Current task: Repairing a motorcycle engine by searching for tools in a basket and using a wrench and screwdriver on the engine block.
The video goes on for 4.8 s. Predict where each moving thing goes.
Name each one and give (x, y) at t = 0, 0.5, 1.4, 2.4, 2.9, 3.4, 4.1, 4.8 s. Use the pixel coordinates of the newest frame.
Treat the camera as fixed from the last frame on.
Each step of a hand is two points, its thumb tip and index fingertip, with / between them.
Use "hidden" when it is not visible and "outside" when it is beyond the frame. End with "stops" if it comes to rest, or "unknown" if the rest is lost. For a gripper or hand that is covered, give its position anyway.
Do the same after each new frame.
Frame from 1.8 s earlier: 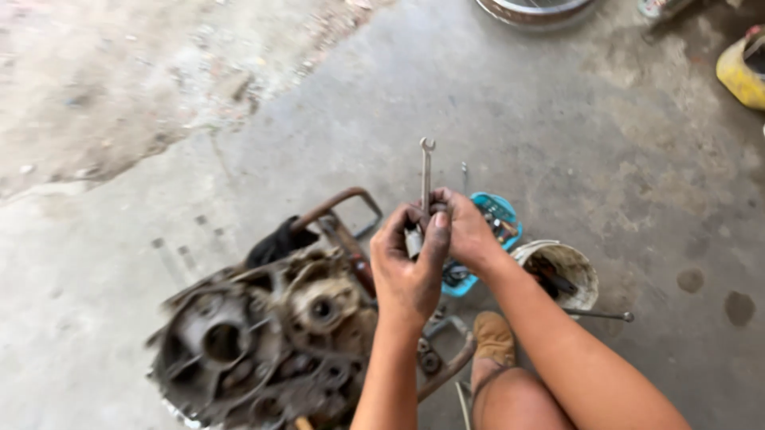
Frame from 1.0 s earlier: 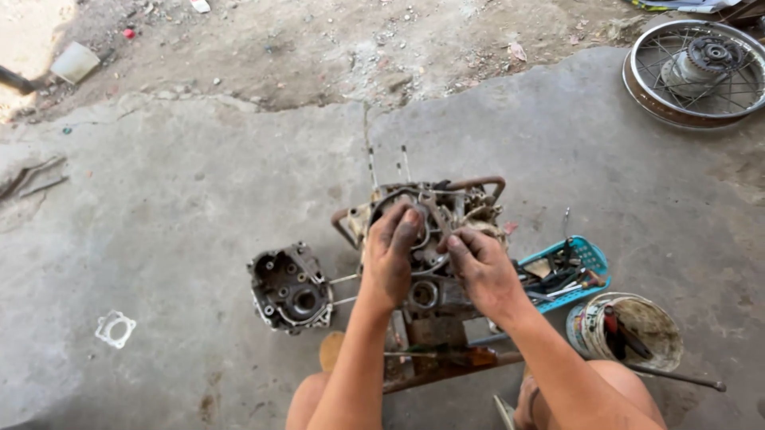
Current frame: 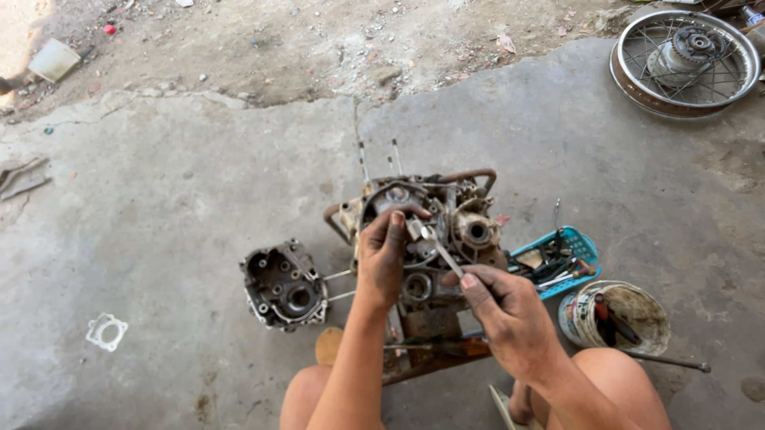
silver combination wrench: (452, 263) (476, 166) (432, 154) (489, 201) (443, 197) (395, 219) (375, 198) (351, 211)
L-shaped metal socket bar: (414, 231) (413, 231) (421, 239) (393, 232) (396, 229) hidden hidden hidden
left hand: (401, 215)/(427, 219) (397, 217)/(420, 219) (402, 224)/(422, 239) (421, 223)/(401, 242) (427, 217)/(408, 233) (408, 238)/(402, 221) (341, 227)/(381, 218) (339, 223)/(366, 209)
right hand: (466, 283)/(445, 287) (466, 175)/(468, 162) (420, 167)/(421, 148) (488, 200)/(477, 193) (420, 220)/(425, 223) (378, 245)/(401, 238) (374, 216)/(397, 223) (376, 227)/(374, 228)

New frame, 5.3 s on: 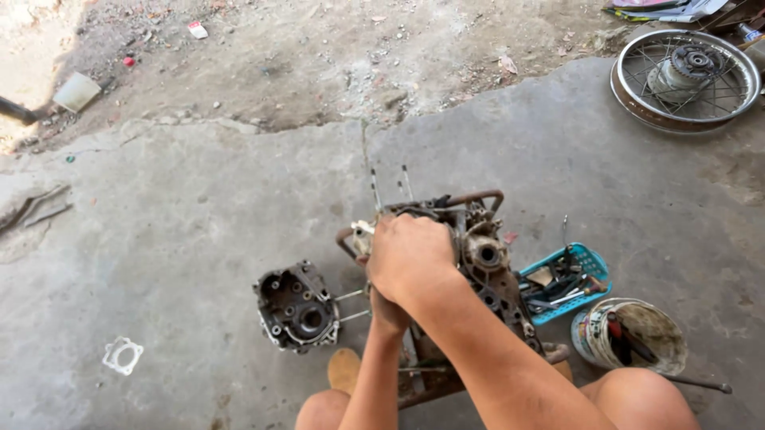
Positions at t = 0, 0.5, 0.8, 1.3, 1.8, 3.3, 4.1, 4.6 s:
silver combination wrench: (368, 229) (370, 241) (381, 226) (401, 244) (394, 243) (437, 204) stops
left hand: (353, 246)/(380, 228) (362, 248)/(396, 231) (370, 239)/(404, 229) (404, 253)/(425, 257) (415, 274)/(418, 276) (415, 272)/(416, 265) (412, 272)/(416, 267) (419, 271)/(421, 262)
right hand: (385, 247)/(396, 248) (396, 242)/(397, 243) (403, 229)/(409, 238) (419, 252)/(412, 234) (401, 237)/(416, 237) (399, 195)/(404, 228) (416, 184)/(420, 228) (416, 178)/(426, 227)

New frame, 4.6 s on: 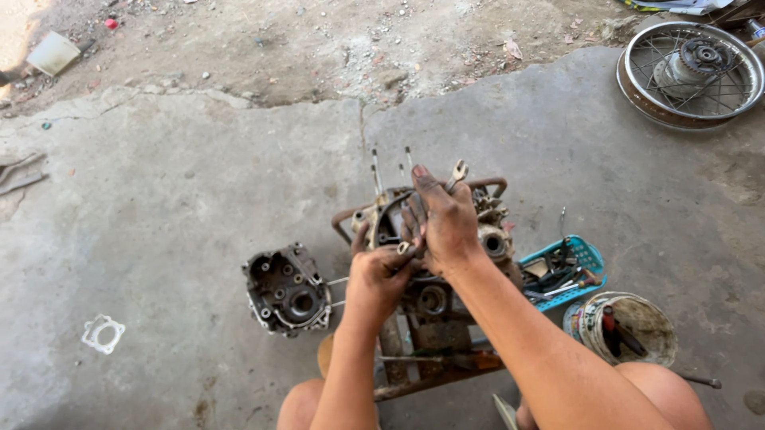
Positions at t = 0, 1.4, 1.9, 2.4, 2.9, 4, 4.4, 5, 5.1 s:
silver combination wrench: (440, 197) (460, 214) (478, 216) (482, 211) (468, 232) (537, 256) (548, 274) (523, 283) (520, 284)
L-shaped metal socket bar: (402, 252) (424, 249) (436, 248) (444, 242) (441, 251) (397, 249) stops
left hand: (417, 264)/(419, 254) (438, 257)/(430, 248) (451, 252)/(447, 239) (458, 247)/(451, 232) (438, 263)/(439, 249) (548, 262)/(547, 232) (556, 266)/(560, 268) (546, 259)/(541, 264) (544, 258)/(540, 265)
right hand: (420, 167)/(429, 219) (462, 184)/(427, 213) (498, 178)/(462, 199) (508, 186)/(484, 190) (475, 248)/(465, 225) (540, 255)/(543, 237) (547, 278)/(554, 268) (517, 286)/(526, 282) (517, 285)/(526, 283)

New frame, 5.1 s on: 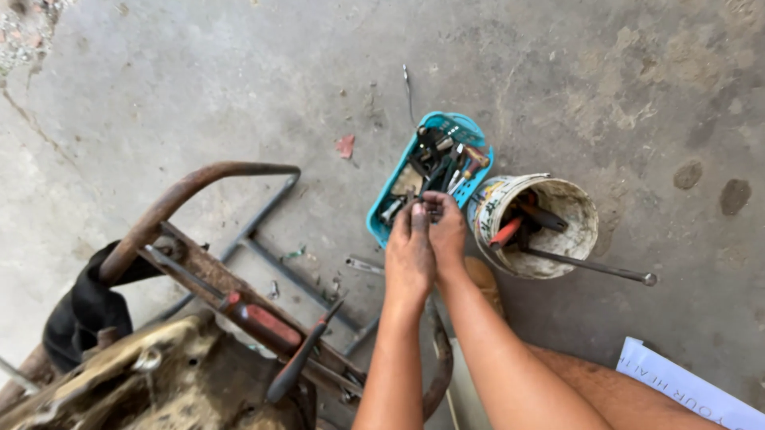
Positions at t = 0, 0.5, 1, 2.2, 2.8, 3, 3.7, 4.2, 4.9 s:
L-shaped metal socket bar: (17, 375) (17, 375) (17, 375) (17, 375) (73, 374) (90, 373) (149, 372) outside (126, 429)
red T-handle driver: (469, 167) (469, 167) (475, 162) hidden outside hidden hidden hidden hidden
left hand: (418, 209)/(421, 201) (444, 173)/(449, 170) (447, 165)/(459, 174) unknown
right hand: (415, 212)/(425, 198) (454, 203)/(476, 193) (453, 189)/(469, 181) outside outside outside outside unknown

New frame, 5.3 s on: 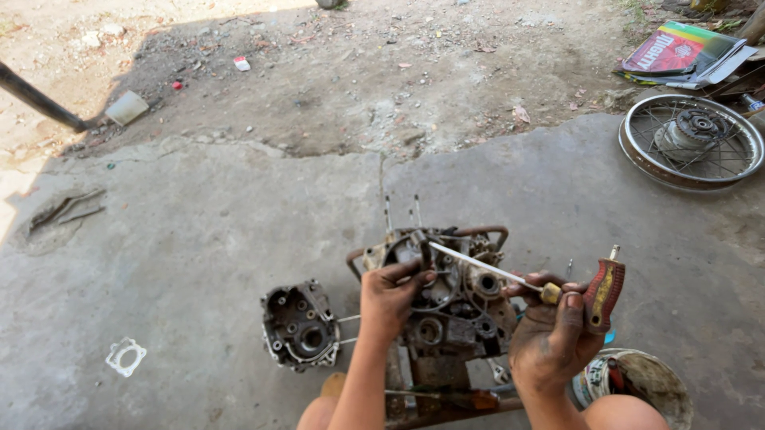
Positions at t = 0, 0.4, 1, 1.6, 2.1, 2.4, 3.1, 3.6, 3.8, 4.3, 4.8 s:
L-shaped metal socket bar: (426, 260) (424, 260) (420, 255) (407, 249) (406, 257) (414, 263) (415, 263) (423, 273) (414, 278) (414, 267) (410, 262)
red T-handle driver: (550, 293) (520, 303) (456, 287) (439, 259) (429, 264) (437, 264) (426, 261) (424, 272) (421, 277) (438, 262) (452, 255)
left hand: (429, 276)/(422, 262) (429, 275)/(422, 262) (427, 286)/(427, 273) (417, 247)/(427, 249) (423, 265)/(426, 255) (436, 276)/(432, 267) (413, 293)/(430, 279) (415, 300)/(421, 295) (419, 304)/(425, 262) (411, 261)/(429, 248) (401, 253)/(418, 247)
right hand: (571, 299)/(573, 290) (526, 314)/(533, 302) (475, 277)/(461, 281) (441, 271)/(444, 258) (440, 290)/(445, 286) (439, 279)/(458, 280) (426, 273)/(438, 271) (419, 291)/(443, 275) (423, 291)/(439, 275) (419, 278)/(437, 258) (477, 215)/(493, 212)

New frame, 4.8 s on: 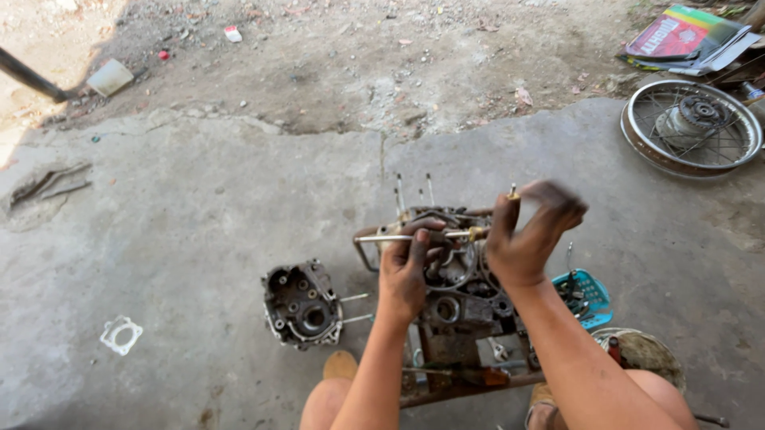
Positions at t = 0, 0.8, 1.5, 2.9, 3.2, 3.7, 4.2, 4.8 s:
L-shaped metal socket bar: (433, 240) (438, 245) (433, 246) (438, 248) (443, 254) (427, 252) (416, 256) (429, 270)
red T-handle driver: (476, 234) (475, 238) (465, 240) (457, 244) (467, 253) (471, 242) (463, 240) (470, 249)
left hand: (422, 232)/(440, 225) (434, 232)/(450, 233) (434, 222)/(445, 265) (375, 225)/(396, 282) (377, 233)/(401, 291) (403, 240)/(445, 232) (406, 252)/(427, 212) (430, 248)/(425, 231)
right hand: (503, 194)/(520, 191) (500, 177)/(499, 205) (488, 200)/(490, 214) (474, 201)/(481, 222) (486, 199)/(501, 221) (482, 215)/(475, 233) (428, 214)/(423, 236) (438, 226)/(423, 250)

